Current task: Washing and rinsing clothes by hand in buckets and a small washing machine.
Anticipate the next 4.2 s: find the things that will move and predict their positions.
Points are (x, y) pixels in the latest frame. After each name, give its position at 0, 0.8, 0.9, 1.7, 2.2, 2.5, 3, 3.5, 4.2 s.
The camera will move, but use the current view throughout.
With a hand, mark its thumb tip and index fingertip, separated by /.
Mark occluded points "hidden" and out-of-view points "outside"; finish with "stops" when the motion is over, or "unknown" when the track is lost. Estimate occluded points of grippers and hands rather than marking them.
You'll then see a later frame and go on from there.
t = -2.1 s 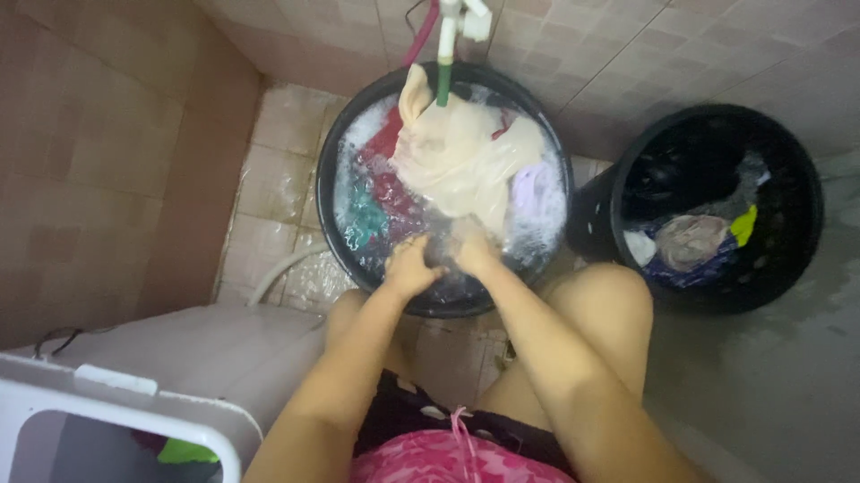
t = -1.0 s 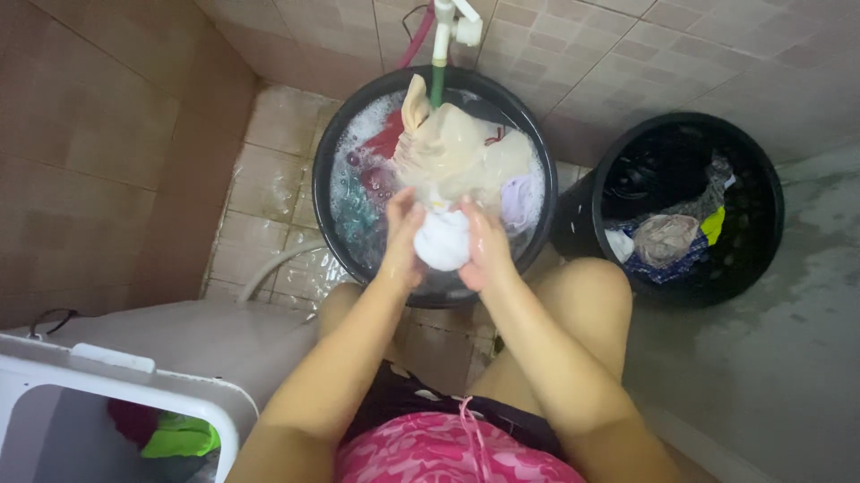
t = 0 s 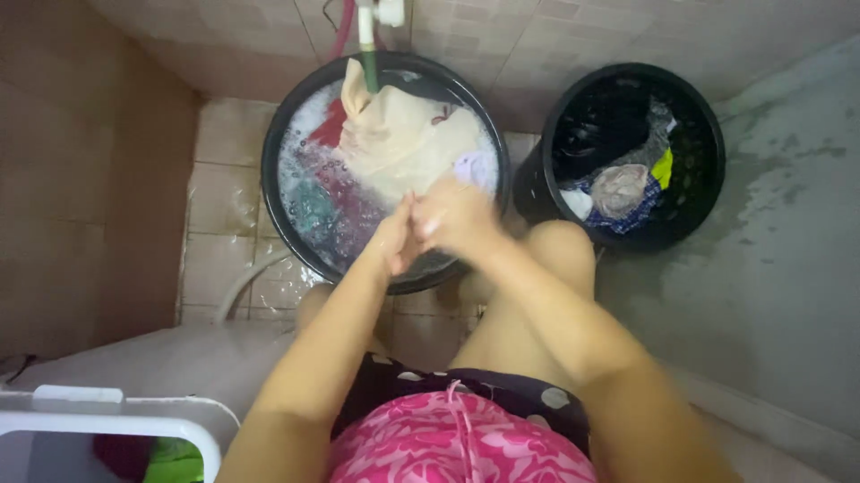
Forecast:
small white cloth: (427, 225) (656, 148) stops
large cream garment: (403, 140) (403, 141) (391, 151) (357, 173) (390, 177) (382, 189) (374, 189) (378, 160) (384, 153)
left hand: (408, 195)/(429, 201) (399, 239)/(385, 228) (398, 237)/(377, 219) (368, 192)/(388, 159) (399, 244)/(366, 201) (393, 249)/(373, 223) (405, 244)/(346, 169) (357, 146)/(355, 130) (338, 105)/(384, 98)
right hand: (420, 240)/(423, 222) (440, 222)/(437, 184) (438, 189)/(438, 181) (366, 211)/(371, 188) (401, 207)/(396, 155) (411, 225)/(391, 198) (383, 172)/(387, 147) (476, 151)/(458, 153) (429, 127)/(427, 125)

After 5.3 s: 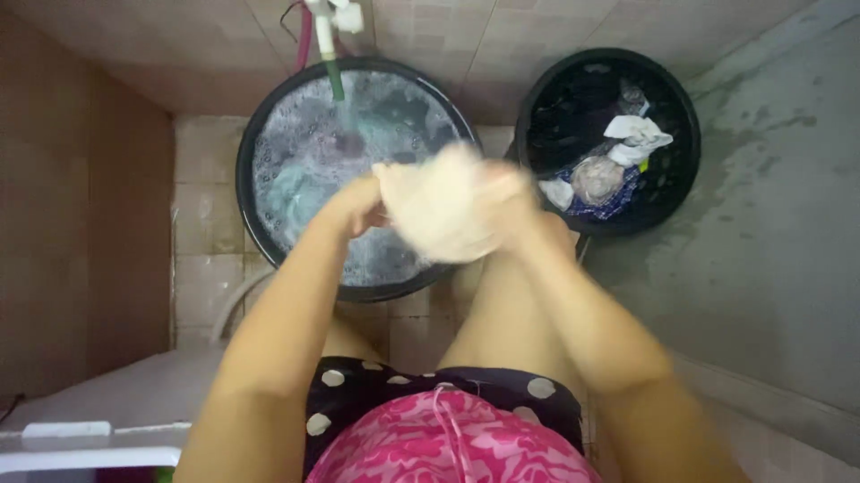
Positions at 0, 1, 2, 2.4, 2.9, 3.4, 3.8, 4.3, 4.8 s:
large cream garment: (443, 204) (605, 165) stops
lavender garment: hidden (391, 216) (395, 218) (390, 226) (421, 210) (402, 195) (395, 232) (469, 173) (639, 105)
left hand: (408, 175)/(417, 177) (377, 224)/(377, 224) (396, 278)/(371, 242) (413, 273)/(368, 213) (417, 244)/(418, 201) (350, 167)/(364, 161) (418, 171)/(421, 186) (404, 204)/(415, 193) (363, 231)/(362, 228)
right hand: (466, 202)/(463, 198) (425, 223)/(419, 197) (407, 241)/(401, 207) (406, 222)/(398, 202) (455, 164)/(409, 181) (418, 149)/(411, 150) (368, 242)/(386, 231) (470, 198)/(478, 190) (489, 150)/(497, 115)

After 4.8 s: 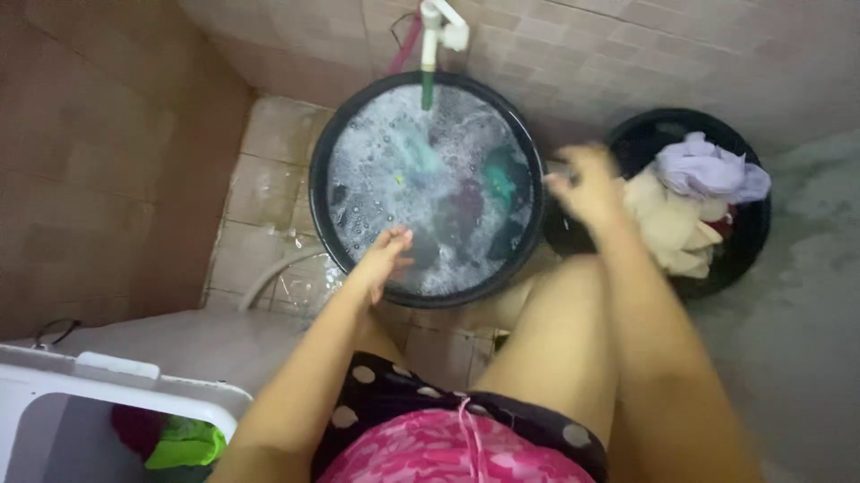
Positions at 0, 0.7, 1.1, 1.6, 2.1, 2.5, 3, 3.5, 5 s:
small teal patterned garment: (500, 178) (426, 217) (440, 215) (405, 236) (453, 218) (442, 248) hidden hidden (607, 184)
crimson garment: (461, 209) (461, 209) (461, 209) (461, 209) (418, 210) (399, 217) (419, 223) (454, 232) (613, 212)
left hand: (409, 237)/(406, 233) (411, 208)/(425, 224) (406, 210)/(414, 223) (401, 202)/(430, 211) (427, 263)/(411, 239) (419, 262)/(404, 238) (414, 229)/(396, 182) (470, 236)/(463, 224) (394, 248)/(398, 247)
right hand: (547, 184)/(561, 152) (422, 225)/(433, 222) (458, 206)/(475, 175) (409, 265)/(408, 258) (476, 225)/(478, 199) (436, 239)/(442, 236) (448, 214)/(433, 199) (485, 179)/(441, 193) (461, 181)/(486, 151)

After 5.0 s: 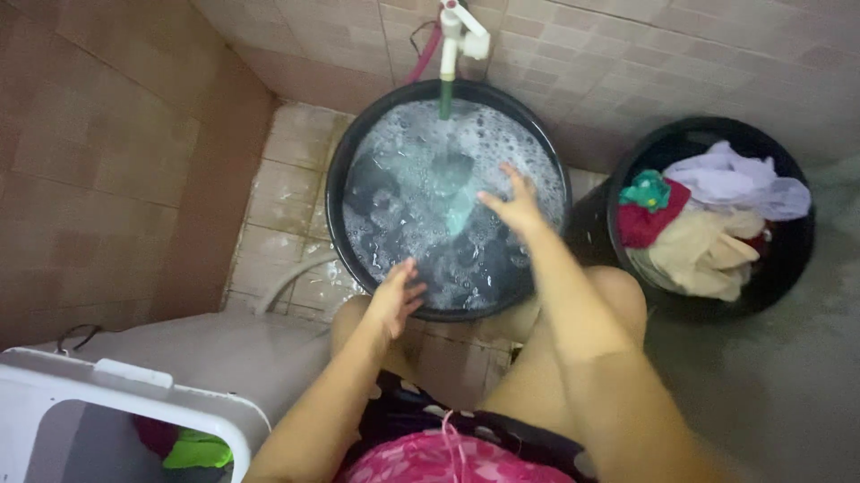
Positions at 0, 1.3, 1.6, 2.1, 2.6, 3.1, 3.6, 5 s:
pale blue-green garment: (454, 199) (443, 250) (432, 253) (463, 242) (438, 241) (488, 252) (466, 209) (670, 219)
left hand: (409, 263)/(413, 261) (417, 244)/(402, 255) (404, 227)/(439, 240) (433, 236)/(424, 234) (446, 277)/(424, 227) (484, 276)/(487, 225) (464, 181)/(480, 190) (225, 385)/(236, 330)
right hand: (478, 195)/(504, 163) (463, 255)/(465, 239) (428, 249)/(434, 240) (501, 220)/(502, 222) (446, 237)/(453, 233) (512, 203)/(473, 216) (455, 235)/(483, 237) (391, 349)/(373, 287)

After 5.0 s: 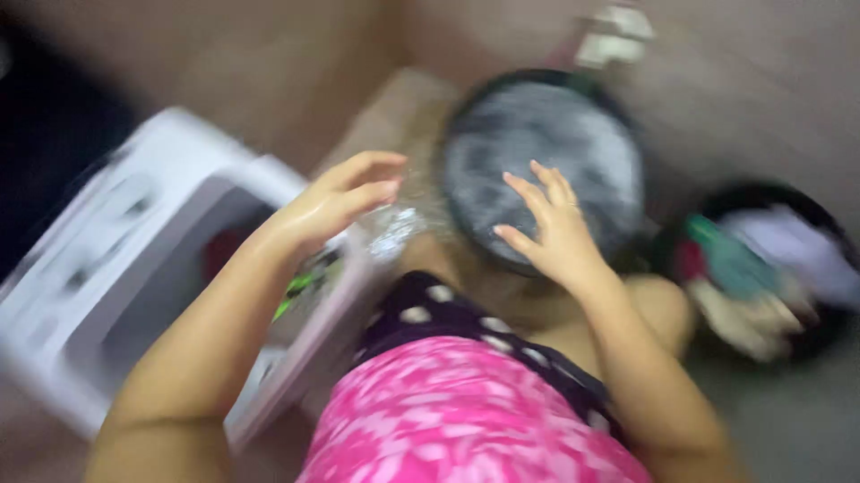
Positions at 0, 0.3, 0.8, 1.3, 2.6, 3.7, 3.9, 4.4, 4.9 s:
bunch of yellow, magenta, dark and white clothes: hidden (317, 270) (317, 270) (333, 254) (268, 232) (523, 179) (509, 166) stops
left hand: (389, 189)/(399, 163) (253, 229)/(259, 217) (317, 283)/(300, 260) (360, 279)/(338, 233) (262, 223)/(269, 207) (345, 226)/(353, 218) (279, 264)/(285, 266) (294, 276)/(283, 275) (305, 319)/(296, 300)
right hand: (499, 234)/(511, 177) (344, 287)/(308, 247) (282, 312)/(239, 258) (286, 300)/(249, 242) (282, 274)/(275, 205) (510, 187)/(515, 168) (370, 232)/(355, 201) (268, 292)/(234, 256) (268, 291)/(242, 263)

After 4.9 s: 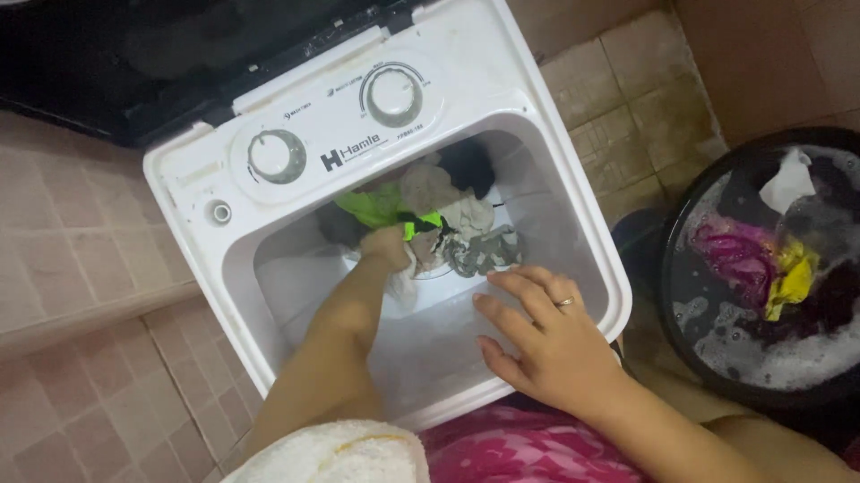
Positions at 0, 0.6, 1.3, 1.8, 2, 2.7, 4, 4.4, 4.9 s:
bunch of neon green, beige and white clothes: (411, 224) (410, 229) (428, 255) outside outside (850, 314) (816, 282) stops
left hand: (402, 265)/(398, 235) (403, 256)/(411, 220) (412, 319)/(418, 254) unknown
right hand: (485, 345)/(477, 299) (481, 357)/(477, 320) (497, 394)/(591, 300) (833, 449)/outside outside (847, 365)/outside (527, 360)/(521, 321) (516, 360)/(513, 314) (520, 360)/(523, 312)

